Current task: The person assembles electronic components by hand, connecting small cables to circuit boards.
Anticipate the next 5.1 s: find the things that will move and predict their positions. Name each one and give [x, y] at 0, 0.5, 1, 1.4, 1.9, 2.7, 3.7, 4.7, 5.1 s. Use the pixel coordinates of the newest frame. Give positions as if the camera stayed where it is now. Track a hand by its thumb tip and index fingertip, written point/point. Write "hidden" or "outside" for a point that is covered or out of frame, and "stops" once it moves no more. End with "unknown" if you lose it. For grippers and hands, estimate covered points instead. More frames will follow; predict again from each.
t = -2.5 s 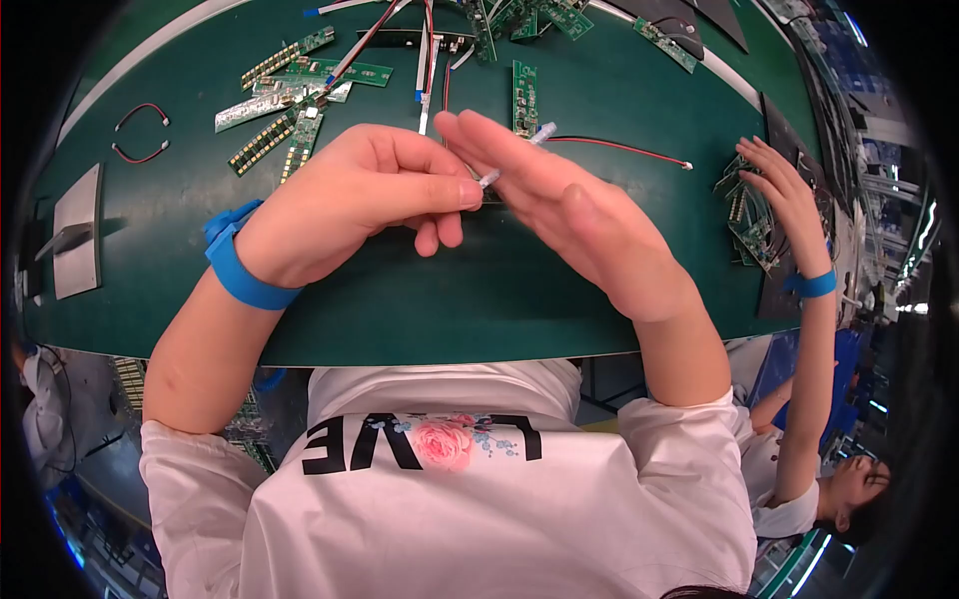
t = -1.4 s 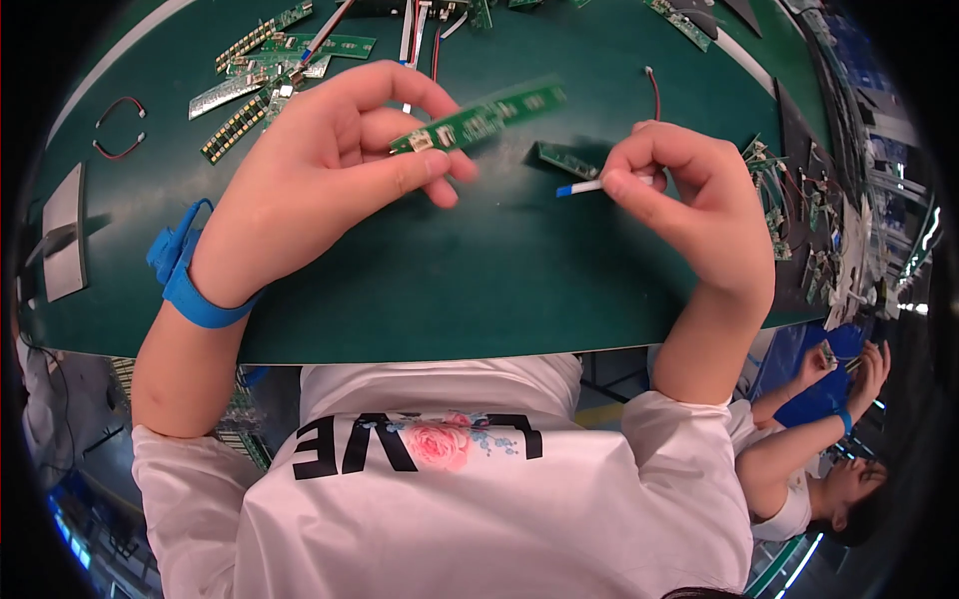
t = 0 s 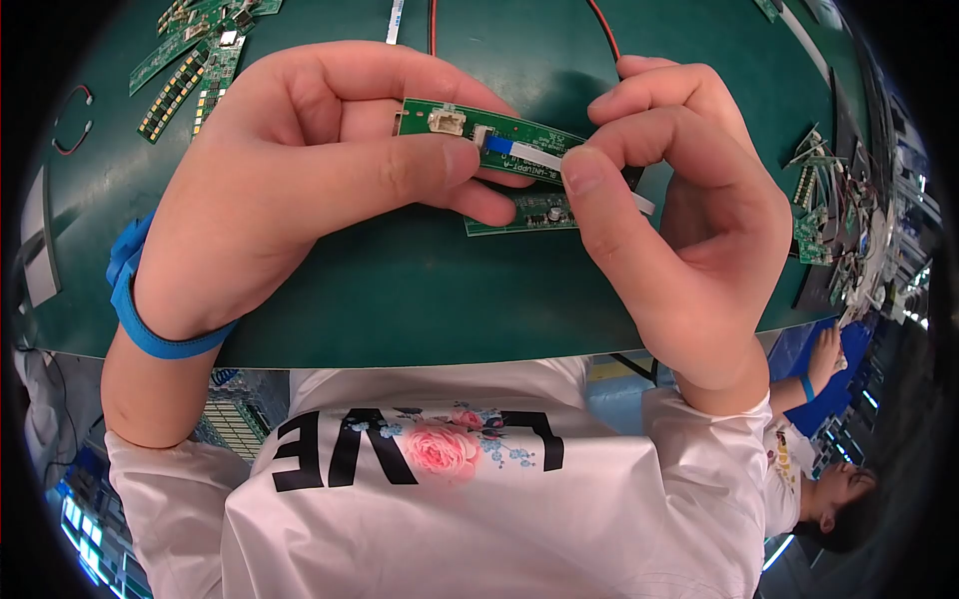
green LED circuit board strip: [502, 142] [505, 136] [486, 131] [456, 43] [471, 41] [509, 94] hidden hidden hidden
green circuit board with ribbon cable and red wire: [521, 214] [523, 224] [523, 240] [557, 232] [537, 285] hidden hidden hidden hidden
green LED circuit board strip: [214, 87] [214, 87] [214, 87] [214, 87] [214, 87] [214, 87] [132, 391] [461, 541] [417, 464]
left hand: [442, 155]/[493, 110] [453, 157]/[504, 107] [478, 159]/[498, 122] [455, 93]/[469, 44] [453, 103]/[505, 17] [430, 150]/[513, 41] [175, 275]/[130, 276] [400, 504]/[426, 513] [372, 447]/[371, 428]
right hand: [574, 176]/[581, 171] [575, 177]/[578, 158] [581, 167]/[588, 111] [645, 28]/outside [567, 142]/[536, 115] [566, 159]/[561, 146] [797, 195]/[790, 165] [457, 476]/[467, 477] [633, 98]/[627, 66]

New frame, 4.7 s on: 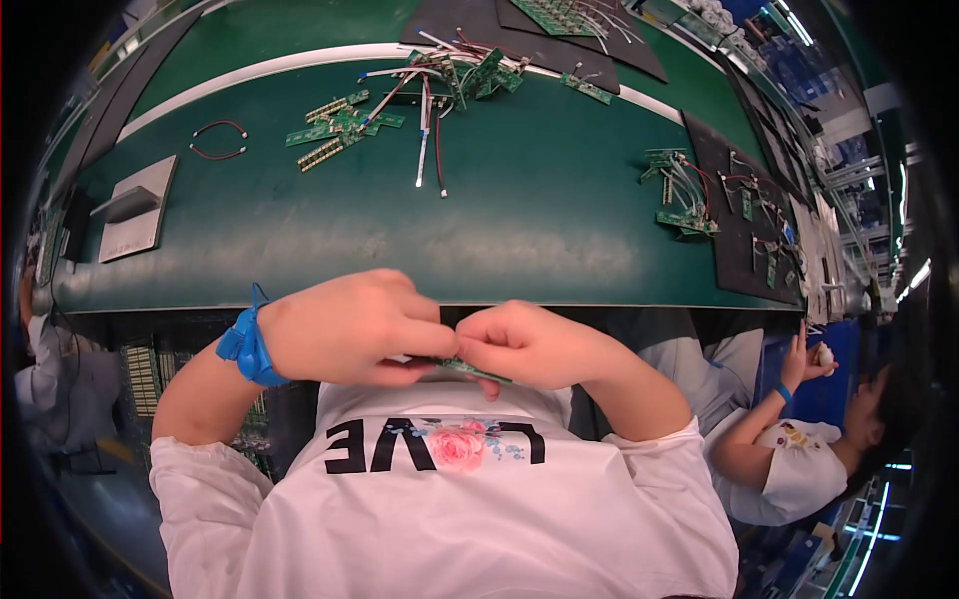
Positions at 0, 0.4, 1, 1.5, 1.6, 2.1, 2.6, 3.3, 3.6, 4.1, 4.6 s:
green LED circuit board strip: [465, 367] [436, 314] [496, 219] [473, 210] [463, 212] [479, 205] [465, 188] [471, 188] [470, 191] [469, 187] [461, 185]
green circuit board with ribbon cable and red wire: [586, 88] [586, 88] [541, 108] [510, 132] [500, 128] [498, 133] [503, 141] hidden hidden hidden hidden
left hand: [421, 367]/[440, 354] [405, 339]/[408, 319] [478, 237]/[492, 227] [468, 187]/[472, 206] [463, 190]/[470, 209] [458, 211]/[466, 217] [447, 193]/[456, 175] [454, 186]/[459, 177] [443, 189]/[449, 181] [451, 185]/[458, 176] [452, 190]/[463, 172]
right hand: [461, 351]/[469, 374] [515, 160]/[520, 156] [530, 132]/[528, 119] [491, 180]/[480, 162] [487, 185]/[480, 165] [493, 194]/[498, 189] [498, 194]/[500, 189] [497, 193]/[497, 190] [494, 191]/[495, 187] [490, 192]/[491, 187] [477, 192]/[479, 183]

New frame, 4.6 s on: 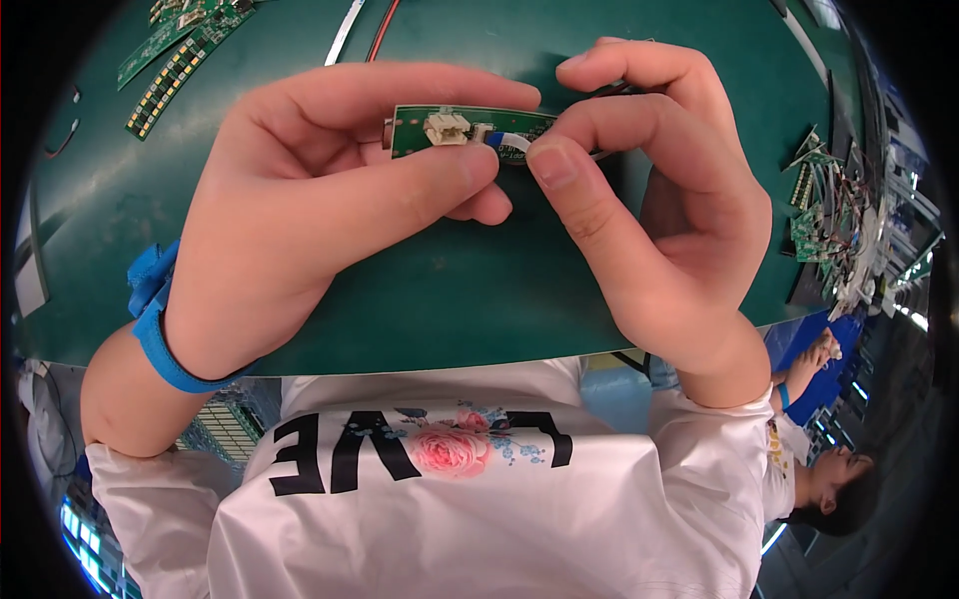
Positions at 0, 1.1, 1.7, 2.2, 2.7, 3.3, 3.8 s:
green LED circuit board strip: [494, 129] [405, 83] [354, 53] [408, 87] [455, 106] [504, 117] [810, 112]
green circuit board with ribbon cable and red wire: hidden [601, 154] [574, 251] [563, 271] [561, 282] [558, 295] [805, 176]
green LED circuit board strip: [177, 76] [177, 76] [177, 76] [177, 76] [177, 76] [177, 76] [192, 61]
left hand: [468, 171]/[505, 92] [365, 122]/[407, 32] [353, 79]/outside [387, 140]/[440, 87] [381, 149]/[458, 116] [446, 176]/[532, 2] [171, 86]/[169, 62]
right hand: [539, 171]/[550, 149] [680, 37]/outside [535, 102]/[537, 84] [523, 130]/[539, 95] [543, 155]/[540, 117] [530, 157]/[544, 129] [865, 147]/[870, 145]

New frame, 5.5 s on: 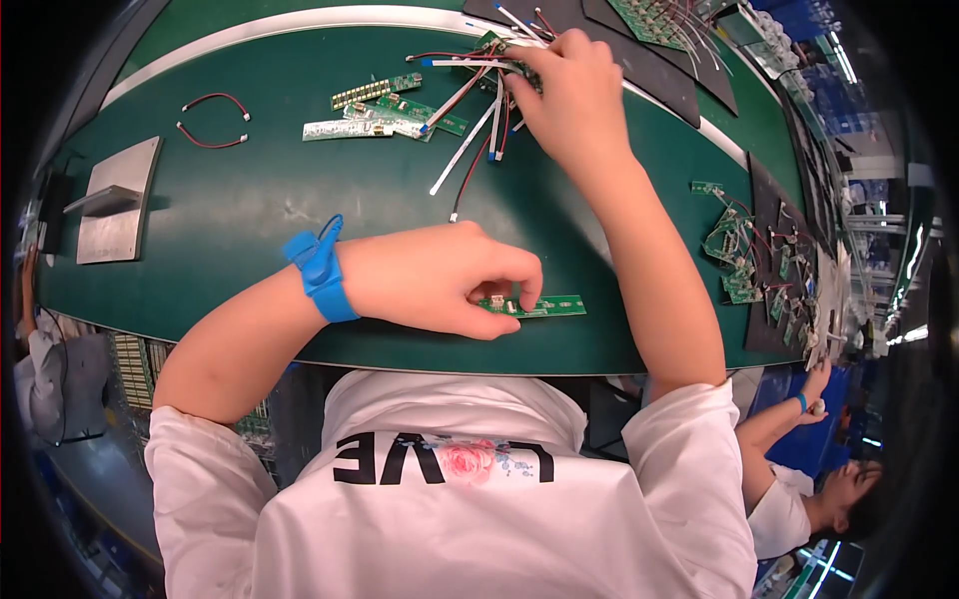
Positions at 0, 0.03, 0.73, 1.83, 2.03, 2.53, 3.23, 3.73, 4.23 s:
green LED circuit board strip: [532, 305] [532, 303] [524, 263] [505, 233] [509, 205] [501, 213] [499, 213] [503, 215] [491, 211]
green circuit board with ribbon cable and red wire: [512, 60] [513, 61] [572, 189] [559, 240] [560, 243] [557, 227] [559, 238] [560, 241] [560, 252]
left hand: [502, 326]/[509, 305] [504, 325]/[512, 306] [508, 252]/[507, 268] [491, 262]/[491, 261] [487, 234]/[508, 205] [483, 215]/[497, 200] [478, 207]/[494, 196] [480, 213]/[499, 199] [482, 219]/[504, 205]
right hand: [520, 78]/[512, 66] [523, 68]/[517, 56] [575, 204]/[573, 188] [536, 244]/[540, 240] [568, 219]/[574, 215] [532, 228]/[533, 228] [524, 225]/[528, 221] [524, 225]/[526, 220] [520, 229]/[521, 217]

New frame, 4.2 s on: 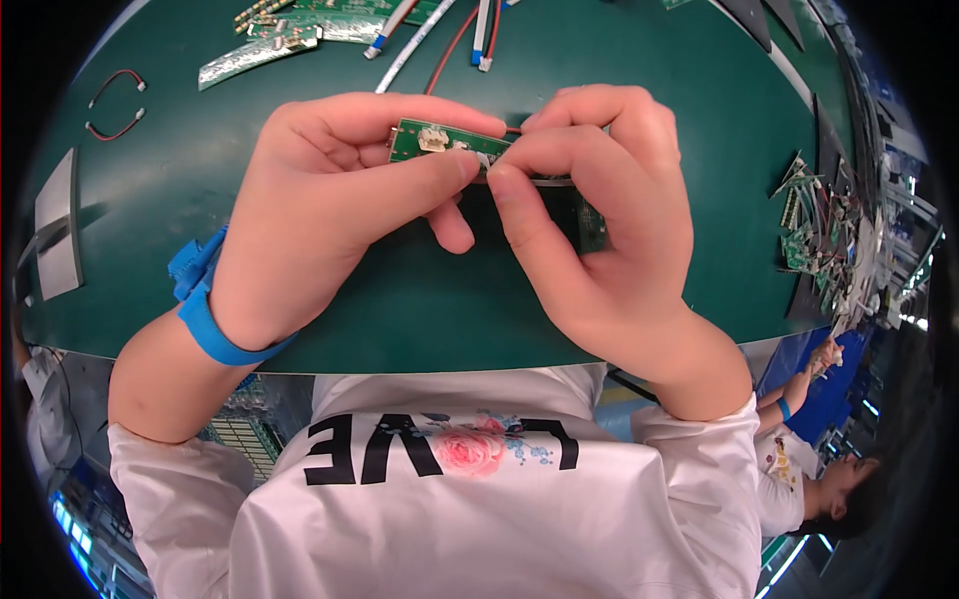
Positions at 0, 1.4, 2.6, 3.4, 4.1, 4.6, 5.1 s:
green LED circuit board strip: [472, 148] [443, 122] [475, 146] [594, 105] hidden hidden hidden
green circuit board with ribbon cable and red wire: [592, 222] [548, 297] hidden [648, 212] hidden hidden hidden
green LED circuit board strip: [258, 54] [258, 54] [258, 54] [258, 54] [520, 268] [493, 302] [470, 246]
left hand: [453, 168]/[494, 136] [427, 173]/[468, 67] [422, 185]/[446, 170] [425, 137]/[454, 52] [446, 347]/[531, 338] [445, 398]/[463, 367] [416, 347]/[410, 324]
right hand: [523, 176]/[525, 159] [511, 163]/[506, 143] [533, 192]/[530, 177] [653, 102]/[664, 117] [514, 300]/[514, 194] [556, 314]/[527, 270] [577, 143]/[536, 63]

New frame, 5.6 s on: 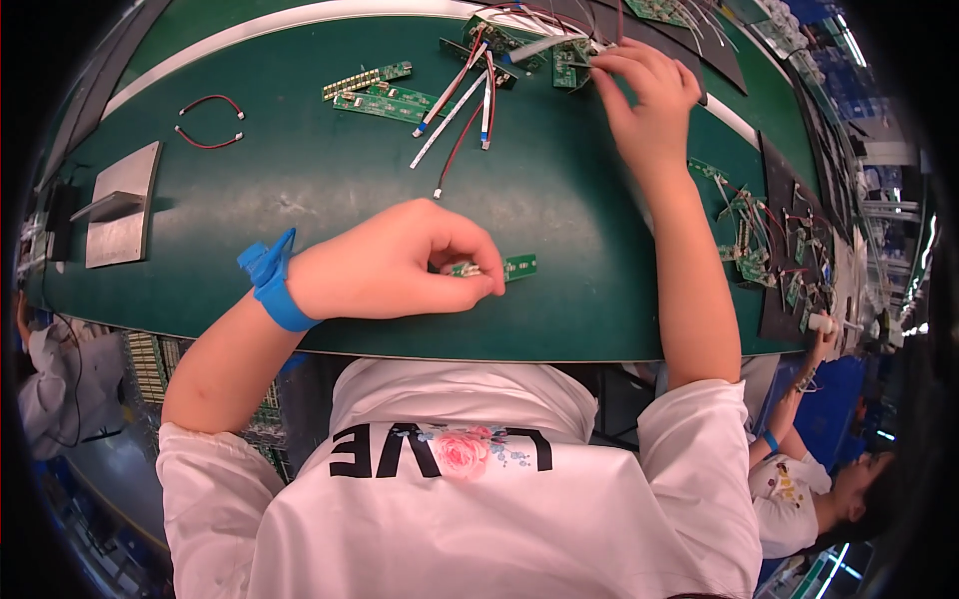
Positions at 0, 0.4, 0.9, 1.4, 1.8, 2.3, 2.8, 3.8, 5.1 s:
green LED circuit board strip: [494, 271] [495, 246] [505, 195] [486, 173] [491, 164] [486, 155] [507, 203] [499, 184] [490, 193]
green circuit board with ribbon cable and red wire: [569, 63] [534, 260] [511, 282] [549, 257] [538, 253] [541, 214] [543, 210] [522, 214] [520, 207]
left hand: [474, 289]/[487, 292] [515, 186]/[528, 244] [520, 232]/[513, 226] [488, 171]/[499, 189] [487, 189]/[505, 185] [475, 205]/[495, 178] [473, 218]/[487, 173] [472, 204]/[490, 163] [470, 198]/[483, 168]
right hand: [602, 72]/[600, 54] [556, 261]/[552, 263] [530, 295]/[528, 297] [572, 290]/[565, 282] [527, 200]/[526, 176] [544, 166]/[547, 171] [531, 200]/[530, 191] [526, 190]/[530, 180] [513, 195]/[516, 186]

